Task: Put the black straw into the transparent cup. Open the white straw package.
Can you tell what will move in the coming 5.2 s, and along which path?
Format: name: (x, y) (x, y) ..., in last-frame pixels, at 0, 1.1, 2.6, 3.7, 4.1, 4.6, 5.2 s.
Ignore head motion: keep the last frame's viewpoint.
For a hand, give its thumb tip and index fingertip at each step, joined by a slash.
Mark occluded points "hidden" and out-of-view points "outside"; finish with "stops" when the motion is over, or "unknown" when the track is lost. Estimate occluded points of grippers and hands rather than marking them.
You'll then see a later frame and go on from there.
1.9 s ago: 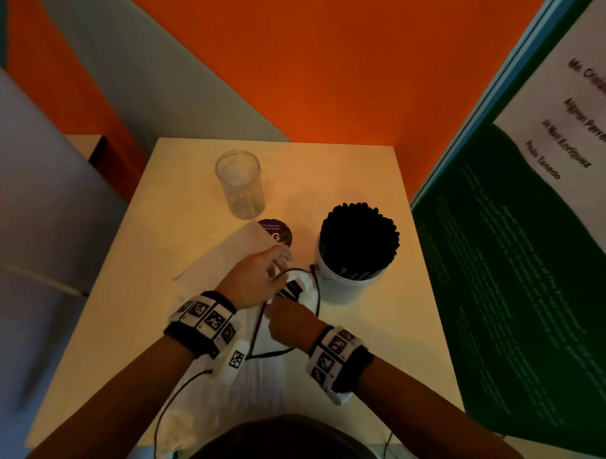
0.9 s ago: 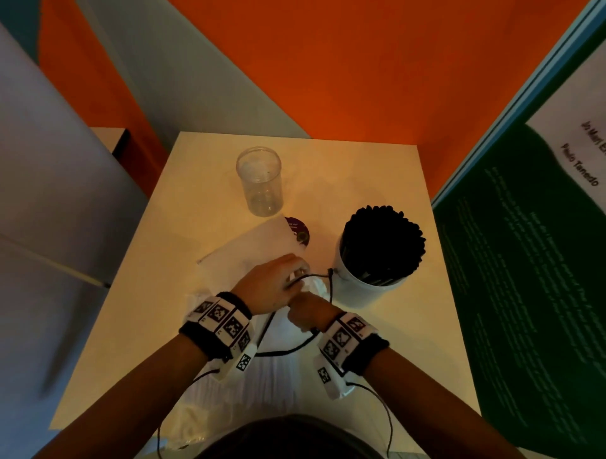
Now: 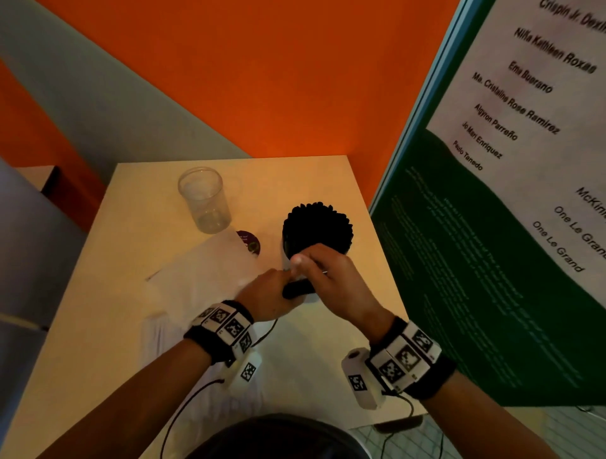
cup full of black straws: (317, 241) (316, 249) (313, 236) (329, 211) (332, 224) stops
frosted bag with black zipper: (213, 282) (213, 282) (225, 256) (302, 285) (291, 291) stops
clear plastic cup: (205, 200) (205, 200) (205, 200) (205, 200) (205, 200) (204, 198) (206, 225)
clear package of white straws: (204, 383) (204, 383) (204, 383) (204, 383) (209, 348) (183, 325) (160, 326)
left hand: (303, 291)/(305, 290) (316, 272)/(281, 217) (275, 247)/(264, 226) (307, 291)/(303, 272) (208, 313)/(212, 310) (182, 343)/(179, 306) (157, 396)/(167, 343)
right hand: (293, 257)/(296, 269) (300, 248)/(298, 229) (316, 269)/(333, 214) (319, 243)/(353, 199) (330, 280)/(357, 248) (204, 203)/(200, 186) (207, 243)/(205, 226)

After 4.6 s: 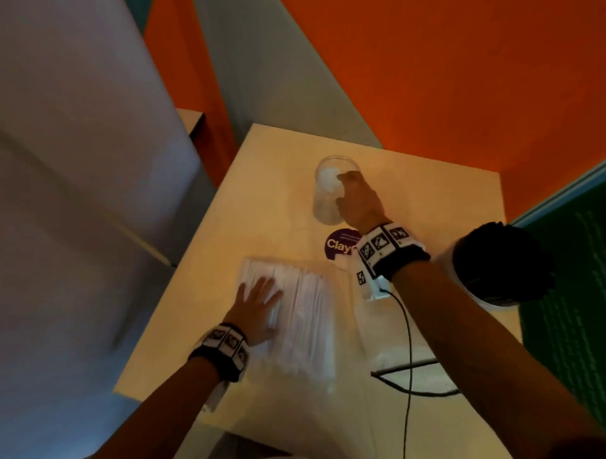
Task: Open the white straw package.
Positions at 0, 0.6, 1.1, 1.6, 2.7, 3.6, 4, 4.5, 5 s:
clear plastic cup: (334, 189) (331, 220) (329, 214) stops
clear package of white straws: (289, 320) (279, 306) (271, 298) (251, 291) (269, 305) (286, 281) (287, 278) (301, 277) (283, 290)
left hand: (278, 329)/(282, 290) (246, 366)/(264, 321) (246, 328)/(258, 317) (193, 234)/(192, 219) (232, 217)/(226, 222) (275, 259)/(275, 269) (254, 257)/(266, 245) (273, 276)/(303, 257) (266, 284)/(285, 236)
right hand: (340, 200)/(339, 179) (331, 244)/(332, 224) (281, 331)/(275, 313) (293, 280)/(285, 275) (357, 281)/(356, 281) (302, 272)/(298, 277) (332, 284)/(328, 272) (304, 285)/(315, 233) (306, 306)/(302, 269)

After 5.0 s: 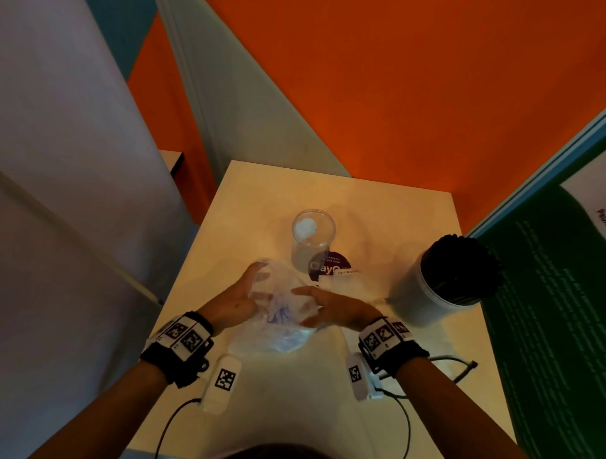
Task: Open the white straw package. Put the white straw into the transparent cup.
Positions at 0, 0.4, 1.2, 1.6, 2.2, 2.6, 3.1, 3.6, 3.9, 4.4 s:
clear plastic cup: (312, 239) (312, 239) (312, 263) stops
clear package of white straws: (275, 314) (263, 309) (253, 322) (257, 326) (263, 336) (267, 336) (266, 337) (270, 337) (274, 335) (269, 329)
few white straws: hidden hidden hidden hidden hidden hidden hidden hidden (316, 314) (307, 294)
left hand: (261, 309)/(275, 262) (258, 304)/(263, 261) (265, 343)/(277, 300) (273, 351)/(276, 296) (264, 355)/(272, 315) (268, 336)/(263, 318) (284, 338)/(291, 322) (287, 330)/(293, 315) (315, 342)/(314, 309) (305, 308)/(309, 306)
right hand: (300, 325)/(292, 292) (290, 306)/(277, 284) (318, 287)/(312, 265) (313, 357)/(309, 320) (287, 336)/(287, 320) (285, 344)/(297, 316) (293, 332)/(292, 321) (308, 333)/(308, 324) (328, 317)/(329, 319) (298, 305)/(298, 299)

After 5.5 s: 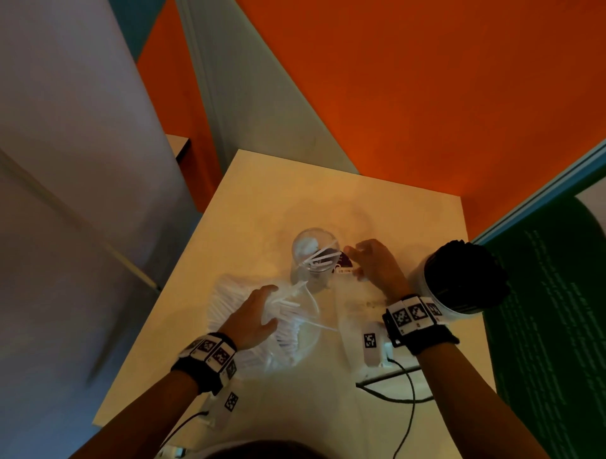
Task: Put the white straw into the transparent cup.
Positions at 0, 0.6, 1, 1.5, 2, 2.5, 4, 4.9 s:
bunch of white straws: hidden hidden hidden hidden (321, 319) (317, 288) (302, 254) (316, 251)
left hand: (276, 318)/(275, 287) (270, 322)/(280, 295) (273, 325)/(283, 296) (277, 324)/(286, 296) (327, 341)/(331, 299) (325, 294)/(328, 294) (317, 278)/(312, 232) (320, 278)/(307, 231)
right hand: (346, 249)/(355, 253) (311, 324)/(304, 312) (284, 327)/(288, 311) (293, 325)/(294, 312) (334, 321)/(333, 318) (314, 260)/(305, 264) (306, 242)/(302, 240) (332, 221)/(336, 199)

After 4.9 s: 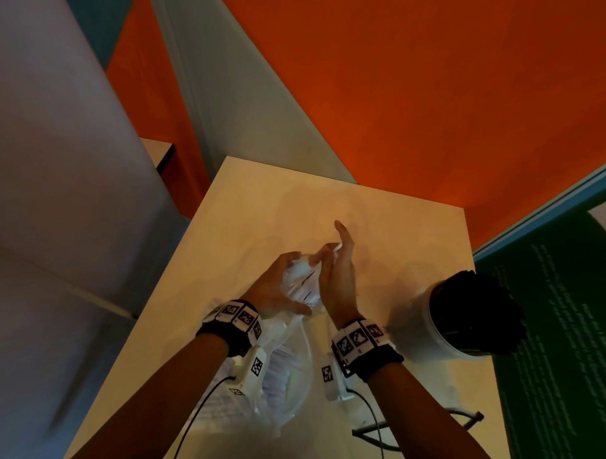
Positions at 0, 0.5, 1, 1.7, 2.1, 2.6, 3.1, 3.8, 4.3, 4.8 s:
clear package of white straws: (258, 374) (258, 374) (258, 374) (258, 374) (243, 389) (242, 411) (254, 401) stops
bunch of white straws: hidden hidden hidden hidden (280, 383) (312, 366) (335, 335) (328, 294) (337, 259) (313, 281)
left hand: (312, 312)/(299, 256) (312, 311)/(294, 252) (294, 339)/(269, 268) (291, 349)/(280, 293) (278, 368)/(281, 341) (307, 386)/(315, 348) (335, 355)/(339, 335) (332, 309)/(343, 307) (315, 300)/(293, 251) (311, 302)/(289, 257)
right hand: (327, 249)/(331, 224) (337, 254)/(333, 245) (269, 367)/(271, 360) (276, 366)/(281, 360) (274, 374)/(276, 386) (322, 395)/(326, 406) (341, 335)/(345, 350) (328, 311)/(323, 304) (366, 221)/(369, 215) (362, 259)/(357, 246)

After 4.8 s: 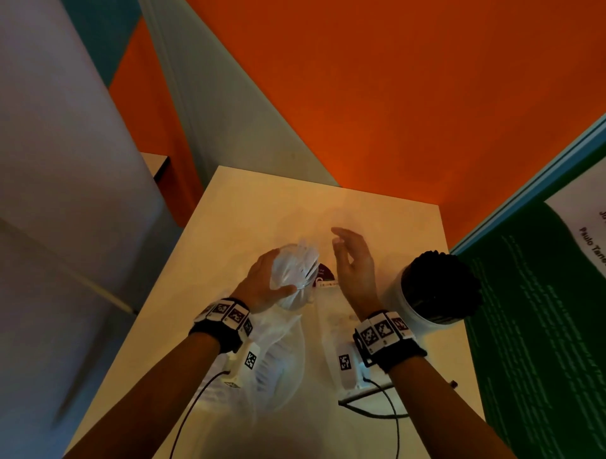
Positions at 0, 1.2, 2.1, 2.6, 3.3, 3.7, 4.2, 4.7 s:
bunch of white straws: hidden hidden (314, 325) (308, 284) (309, 254) (294, 265) (276, 265) (284, 263)
left hand: (297, 286)/(276, 248) (294, 282)/(276, 252) (322, 325)/(326, 316) (315, 290)/(326, 298) (299, 288)/(274, 241) (299, 290)/(278, 248) (285, 289)/(279, 255) (289, 290)/(281, 253)
right hand: (338, 242)/(333, 231) (277, 353)/(280, 343) (315, 316)/(336, 329) (300, 272)/(304, 253) (326, 222)/(322, 204) (274, 279)/(299, 230) (270, 265)/(267, 250) (275, 256)/(271, 254)

